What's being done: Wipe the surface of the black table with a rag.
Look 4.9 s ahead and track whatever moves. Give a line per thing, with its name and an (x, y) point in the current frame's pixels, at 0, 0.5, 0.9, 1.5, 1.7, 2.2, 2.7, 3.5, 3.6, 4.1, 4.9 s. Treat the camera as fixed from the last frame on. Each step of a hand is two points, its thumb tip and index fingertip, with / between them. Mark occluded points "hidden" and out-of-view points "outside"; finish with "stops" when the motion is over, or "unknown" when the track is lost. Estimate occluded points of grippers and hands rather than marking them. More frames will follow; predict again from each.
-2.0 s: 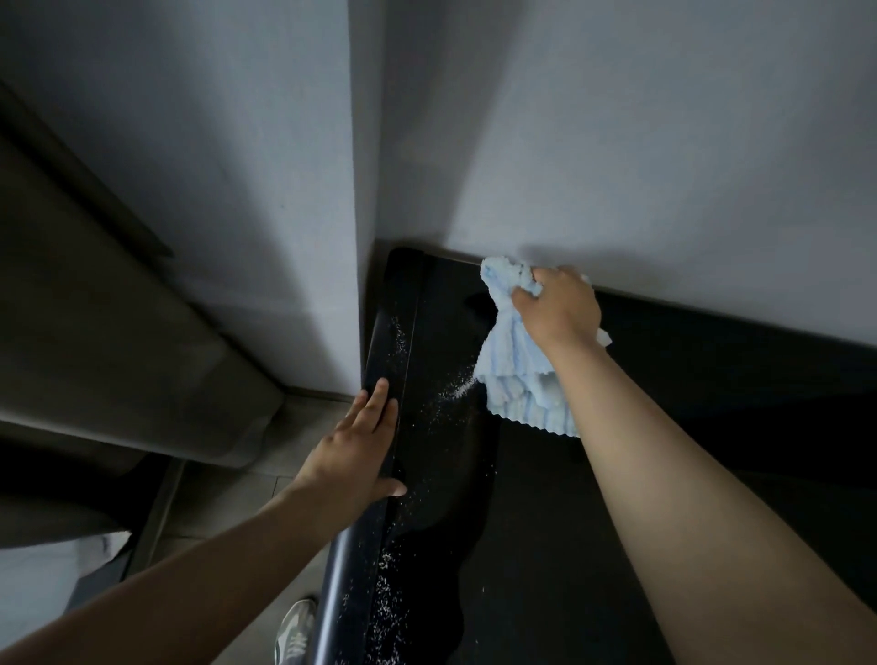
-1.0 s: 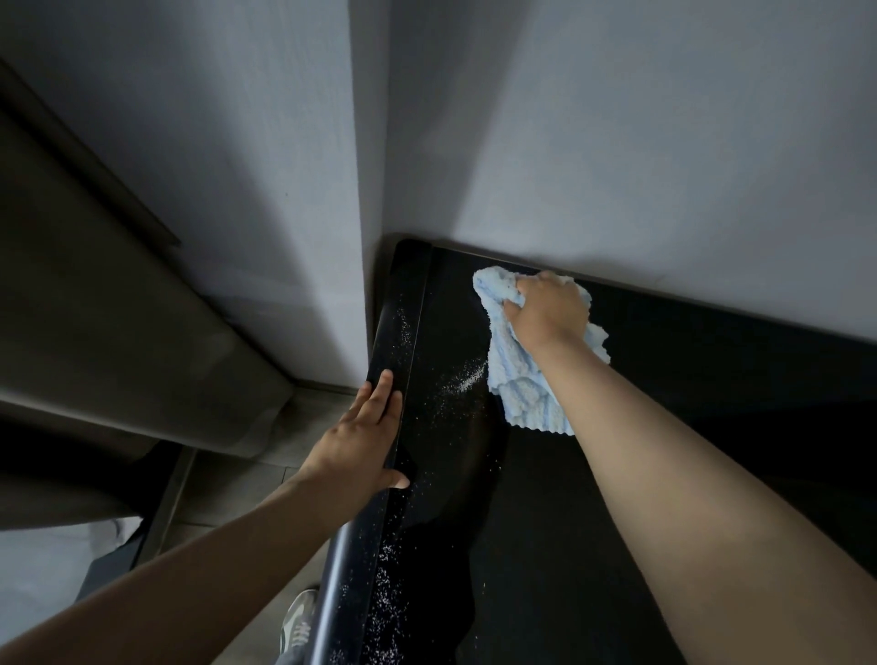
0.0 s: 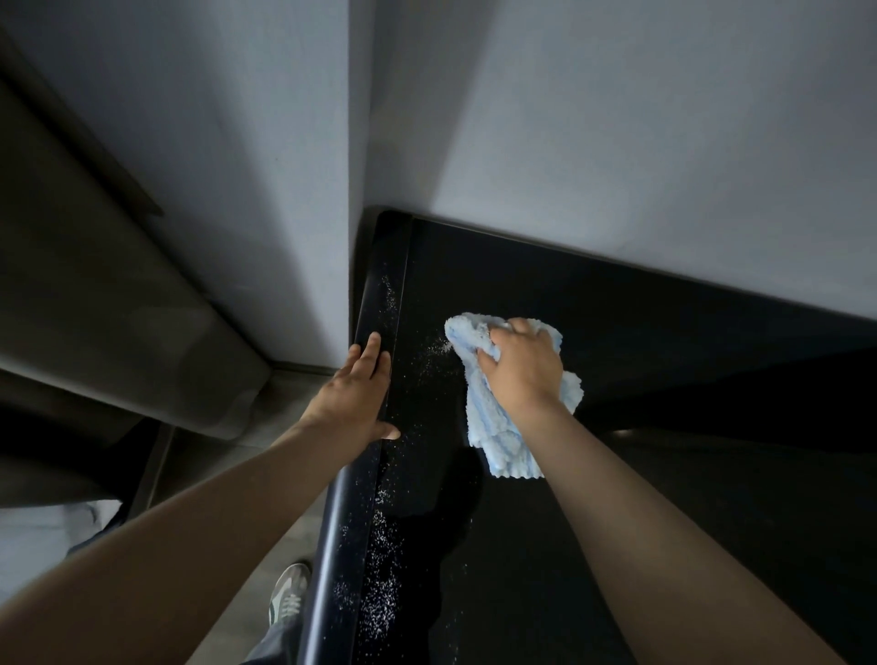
light blue rag: (503, 392) (505, 443) (503, 482) (494, 559) (491, 582) (486, 648) outside outside outside outside (510, 416)
left hand: (402, 428)/(388, 343) (402, 431)/(386, 345) (395, 518)/(384, 419) (356, 630)/(369, 473) (351, 629)/(368, 472) (345, 635)/(366, 475) (340, 639)/(364, 475) (340, 649)/(364, 482) (342, 647)/(364, 485) outside/(329, 573) (341, 465)/(344, 381)
right hand: (482, 345)/(492, 330) (481, 397)/(490, 375) (479, 436)/(490, 414) (472, 506)/(485, 474) (467, 529)/(481, 492) (460, 601)/(475, 561) outside/(467, 643) outside outside outside (516, 371)/(530, 355)

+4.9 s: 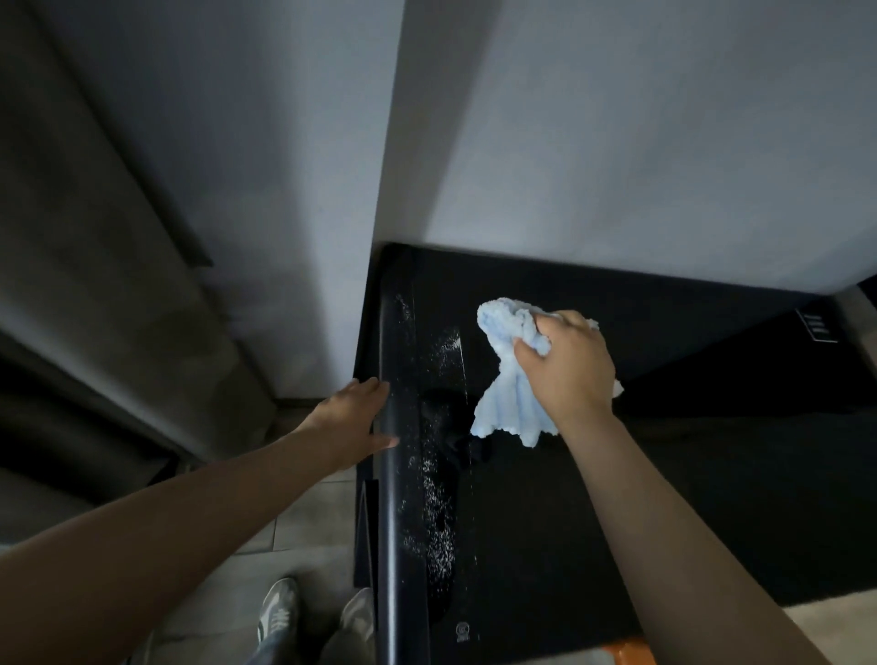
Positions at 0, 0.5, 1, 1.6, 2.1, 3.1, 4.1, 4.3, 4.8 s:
light blue rag: (523, 373) (484, 310) (470, 294) (473, 308) (476, 336) (487, 399) (493, 490) (494, 511) (494, 562)
left hand: (400, 434)/(388, 373) (406, 412)/(401, 331) (402, 415)/(399, 335) (400, 417)/(398, 335) (401, 417)/(400, 334) (398, 421)/(400, 337) (406, 536)/(404, 427) (401, 538)/(403, 430) (394, 538)/(402, 428)
right hand: (523, 338)/(530, 328) (470, 268)/(479, 267) (453, 251)/(467, 247) (452, 275)/(460, 263) (453, 302)/(462, 288) (457, 374)/(467, 356) (458, 460)/(471, 438) (459, 479)/(472, 455) (462, 535)/(475, 507)

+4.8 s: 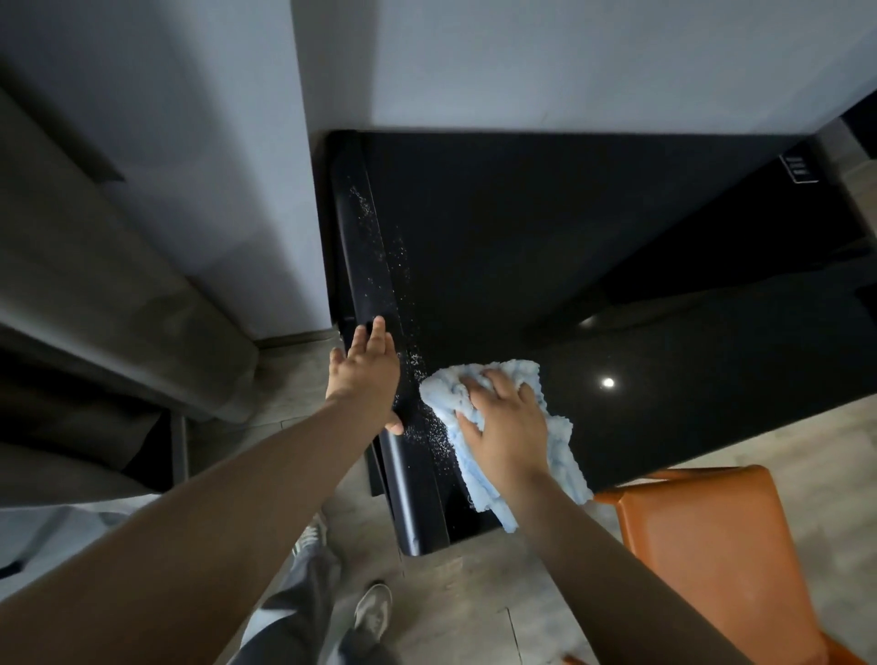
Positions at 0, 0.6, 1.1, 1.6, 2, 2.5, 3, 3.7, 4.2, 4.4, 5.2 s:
light blue rag: (496, 436) (507, 527) (525, 559) (519, 324) (458, 214) (417, 171) (414, 176) (427, 215) (436, 250) (440, 263) (458, 340)
left hand: (394, 432)/(382, 327) (397, 442)/(383, 332) (398, 444)/(384, 333) (403, 432)/(385, 328) (365, 333)/(346, 275) (376, 294)/(358, 232) (376, 299)/(358, 237) (375, 297)/(360, 237) (375, 304)/(350, 249) (375, 334)/(357, 273) (381, 375)/(363, 292)
right hand: (461, 418)/(470, 390) (484, 540)/(493, 505) (524, 551)/(531, 521) (518, 291)/(530, 273) (448, 167)/(461, 164) (390, 127)/(402, 115) (372, 138)/(382, 126) (379, 191)/(385, 180) (385, 230)/(390, 214) (388, 245)/(394, 230) (410, 327)/(417, 312)

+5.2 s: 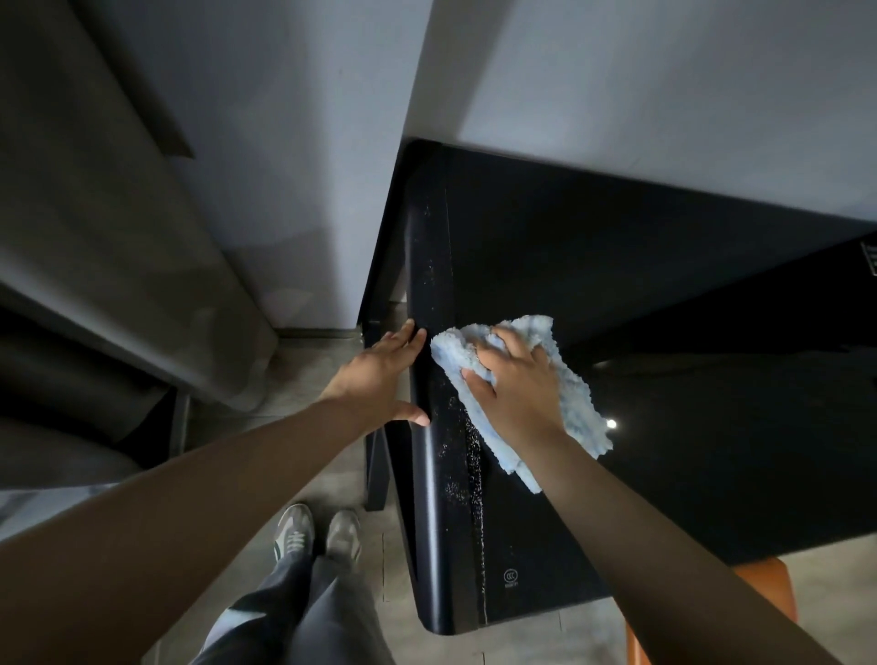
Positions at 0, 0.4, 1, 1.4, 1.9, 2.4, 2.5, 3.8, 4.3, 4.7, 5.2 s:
light blue rag: (518, 395) (522, 422) (529, 492) (532, 530) (533, 591) outside outside (489, 236) (467, 190) (465, 207) (470, 270)
left hand: (430, 420)/(424, 323) (429, 419)/(423, 322) (440, 531)/(432, 396) (438, 531)/(432, 397) (415, 548)/(409, 452) (391, 651)/(373, 556) outside/(375, 572) (305, 293)/(278, 242) (307, 199)/(291, 199) (298, 199)/(278, 204) (268, 279)/(253, 239)
right hand: (469, 371)/(476, 353) (471, 404)/(479, 385) (475, 473)/(481, 445) (478, 508)/(483, 475) (483, 584)/(487, 544) outside/(494, 650) outside (483, 189)/(489, 164) (444, 131)/(445, 120) (425, 168)/(439, 150) (415, 250)/(421, 228)

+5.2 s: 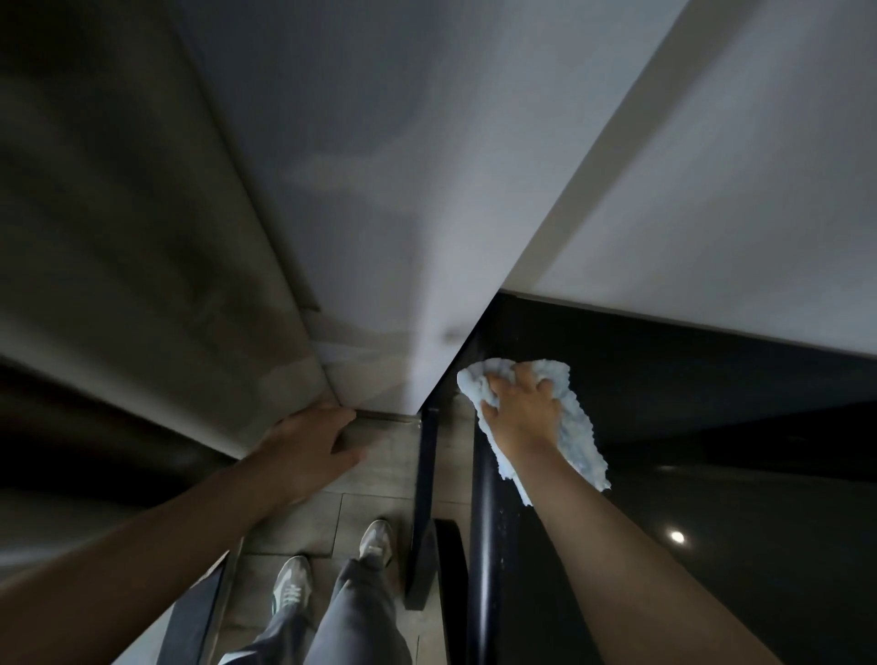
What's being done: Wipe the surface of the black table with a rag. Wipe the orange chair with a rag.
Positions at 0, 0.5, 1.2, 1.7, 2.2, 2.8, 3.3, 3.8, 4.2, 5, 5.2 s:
light blue rag: (534, 422) (529, 529) outside outside outside outside outside outside outside outside outside
left hand: (371, 443)/(361, 399) (335, 525)/(328, 471) outside/(319, 635) outside outside outside outside outside outside outside outside
right hand: (487, 400)/(493, 377) (469, 518)/(477, 484) outside/(456, 657) outside outside outside outside outside outside outside outside

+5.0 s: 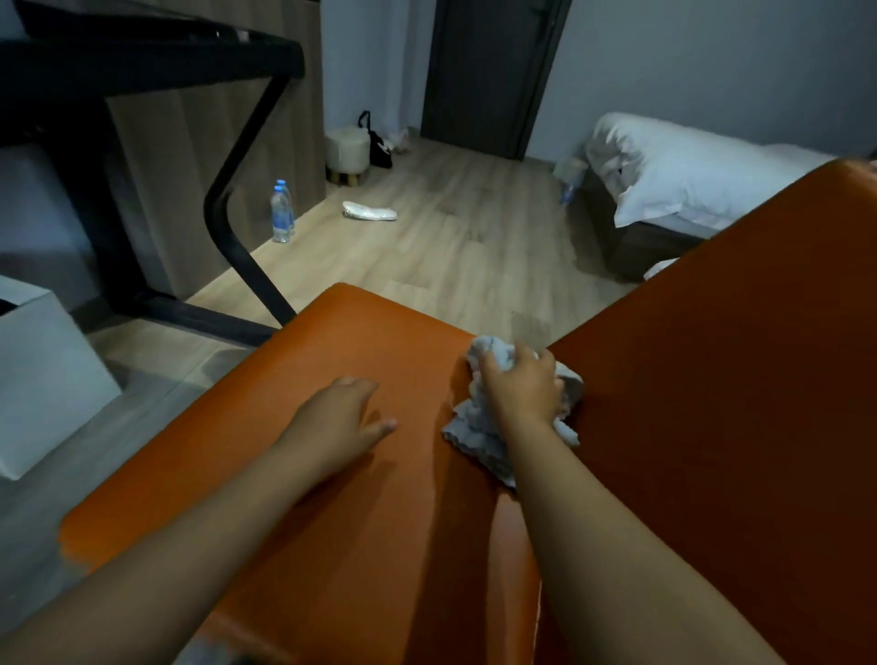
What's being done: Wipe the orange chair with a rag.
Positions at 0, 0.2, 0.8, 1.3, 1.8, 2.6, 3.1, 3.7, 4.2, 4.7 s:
light blue rag: (500, 409) (496, 410) (516, 416) (523, 421) (575, 379) (756, 225) (856, 187) (853, 194) (727, 287) (607, 366)
left hand: (400, 416)/(381, 369) (399, 411)/(381, 361) (511, 417)/(504, 369) (509, 442)/(514, 399) (561, 356)/(537, 330) (738, 199)/(705, 182) outside/(859, 127) outside/(850, 200) (735, 314)/(727, 311) (617, 382)/(590, 387)
right hand: (487, 348)/(512, 343) (510, 336)/(537, 326) (567, 430)/(577, 421) (605, 444)/(618, 419) (740, 378)/(693, 327) outside outside outside outside outside

